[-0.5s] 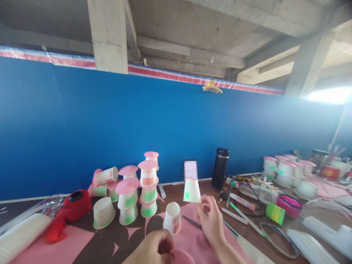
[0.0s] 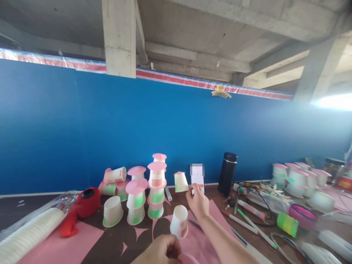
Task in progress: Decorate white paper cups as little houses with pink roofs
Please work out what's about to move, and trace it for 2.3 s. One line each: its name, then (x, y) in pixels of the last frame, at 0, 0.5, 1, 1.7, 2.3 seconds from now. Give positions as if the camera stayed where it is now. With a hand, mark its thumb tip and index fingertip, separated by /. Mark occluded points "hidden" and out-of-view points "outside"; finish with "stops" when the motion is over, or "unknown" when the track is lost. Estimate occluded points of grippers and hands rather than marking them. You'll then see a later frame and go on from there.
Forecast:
small paper cup house with pink roof: (181, 182) (177, 187) (181, 186) (176, 188) (176, 188)
left hand: outside/(178, 257) outside/(177, 257) outside/(178, 255) outside/(180, 256) (186, 216)/(186, 221)
right hand: (191, 191)/(190, 191) (188, 192)/(186, 193) (188, 195)/(187, 198) (187, 196)/(186, 199) (128, 229)/(121, 234)

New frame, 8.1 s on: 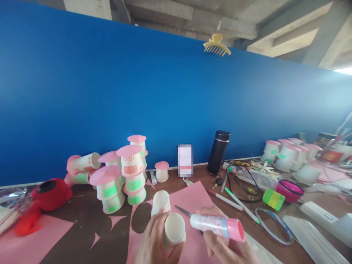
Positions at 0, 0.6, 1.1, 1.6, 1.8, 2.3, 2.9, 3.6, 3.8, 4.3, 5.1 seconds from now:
white paper cup with green stickers: (174, 230) (175, 231) (175, 231) (177, 230) (178, 232) (177, 232) (178, 234) (179, 235) (181, 237) (184, 240) (183, 240)
pink and white glue stick: (217, 226) (205, 221) (202, 226) (209, 217) (203, 220) (201, 226) (203, 226) (201, 219) (201, 218) (193, 221) (190, 232)
left hand: (175, 238)/(169, 215) (175, 242)/(171, 215) (176, 241)/(173, 218) (175, 242)/(171, 214) (174, 242)/(174, 216) (176, 243)/(176, 217) (176, 247)/(176, 218) (176, 250)/(180, 222) (177, 255)/(179, 219) (181, 260)/(183, 223) (183, 261)/(185, 230)
right hand: (208, 226)/(196, 215) (197, 226)/(194, 216) (195, 232)/(192, 221) (201, 224)/(199, 211) (198, 225)/(195, 213) (197, 229)/(190, 216) (196, 228)/(191, 218) (197, 227)/(193, 208) (197, 227)/(192, 209) (192, 229)/(185, 212) (189, 236)/(179, 221)

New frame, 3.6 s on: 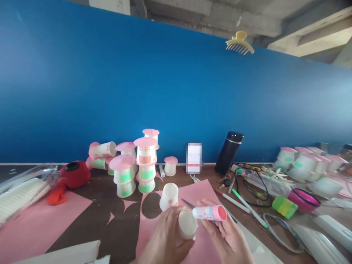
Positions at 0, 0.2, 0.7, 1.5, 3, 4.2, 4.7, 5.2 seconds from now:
white paper cup with green stickers: (186, 225) (189, 227) (191, 230) (190, 230) (189, 232) hidden (190, 230) (191, 231)
pink and white glue stick: (210, 213) (210, 212) (202, 214) (199, 222) (191, 214) (187, 212) (195, 214) (194, 215)
left hand: (183, 237)/(188, 213) (184, 242)/(187, 210) (188, 247)/(191, 215) (190, 248)/(192, 221) (189, 244)/(192, 224) unknown
right hand: (206, 220)/(202, 203) (205, 220)/(200, 203) (201, 220)/(195, 204) (198, 226)/(189, 211) (192, 228)/(188, 207) (188, 223)/(186, 205) (194, 227)/(193, 210) (195, 226)/(192, 207)

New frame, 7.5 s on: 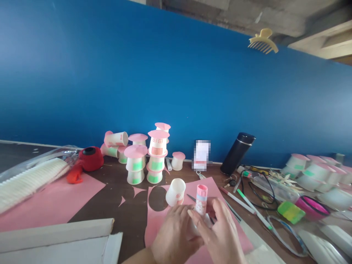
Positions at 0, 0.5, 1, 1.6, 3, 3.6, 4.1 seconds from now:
pink and white glue stick: (201, 200) (205, 202) (214, 212) (222, 230) (223, 221) (229, 205) (217, 213)
left hand: (195, 234)/(200, 214) (197, 236)/(200, 213) (198, 237)/(200, 216) (206, 244)/(203, 218) (197, 234)/(199, 215) stops
right hand: (193, 210)/(201, 211) (201, 210)/(203, 210) (205, 215)/(205, 206) (215, 231)/(211, 228) (215, 222)/(211, 215) (224, 205)/(221, 199) (211, 217)/(205, 208)

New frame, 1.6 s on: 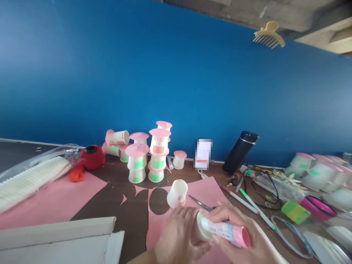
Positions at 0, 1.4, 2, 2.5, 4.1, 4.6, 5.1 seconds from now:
white paper cup with green stickers: (202, 226) (199, 221) (199, 220) (200, 221) (198, 219) stops
pink and white glue stick: (225, 231) (226, 222) (233, 205) (220, 213) (214, 217) (215, 220) (212, 221)
left hand: (208, 244)/(205, 218) (199, 233)/(201, 214) (196, 230)/(201, 212) (197, 232)/(201, 212) (197, 231)/(198, 209) stops
right hand: (218, 232)/(214, 229) (218, 222)/(214, 215) (228, 205)/(224, 198) (214, 217)/(208, 208) (208, 223)/(204, 206) (207, 224)/(203, 211) (205, 224)/(204, 214)

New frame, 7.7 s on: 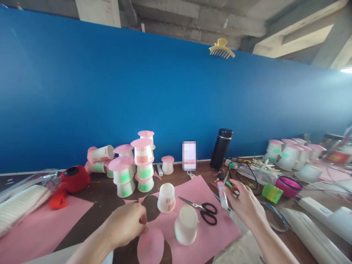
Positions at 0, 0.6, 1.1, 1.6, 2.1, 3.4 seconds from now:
pink paper circle: (151, 246) (171, 195) (193, 215) (190, 210) (190, 211) (189, 217)
left hand: (141, 228)/(145, 229) (161, 198)/(160, 197) (179, 224)/(187, 216) (172, 217)/(180, 209) (175, 219)/(182, 211) (175, 231)/(184, 221)
right hand: (224, 185)/(229, 181) (194, 256)/(188, 200) (199, 253)/(189, 202) (200, 227)/(189, 203) (197, 222)/(185, 203) (202, 229)/(190, 202)

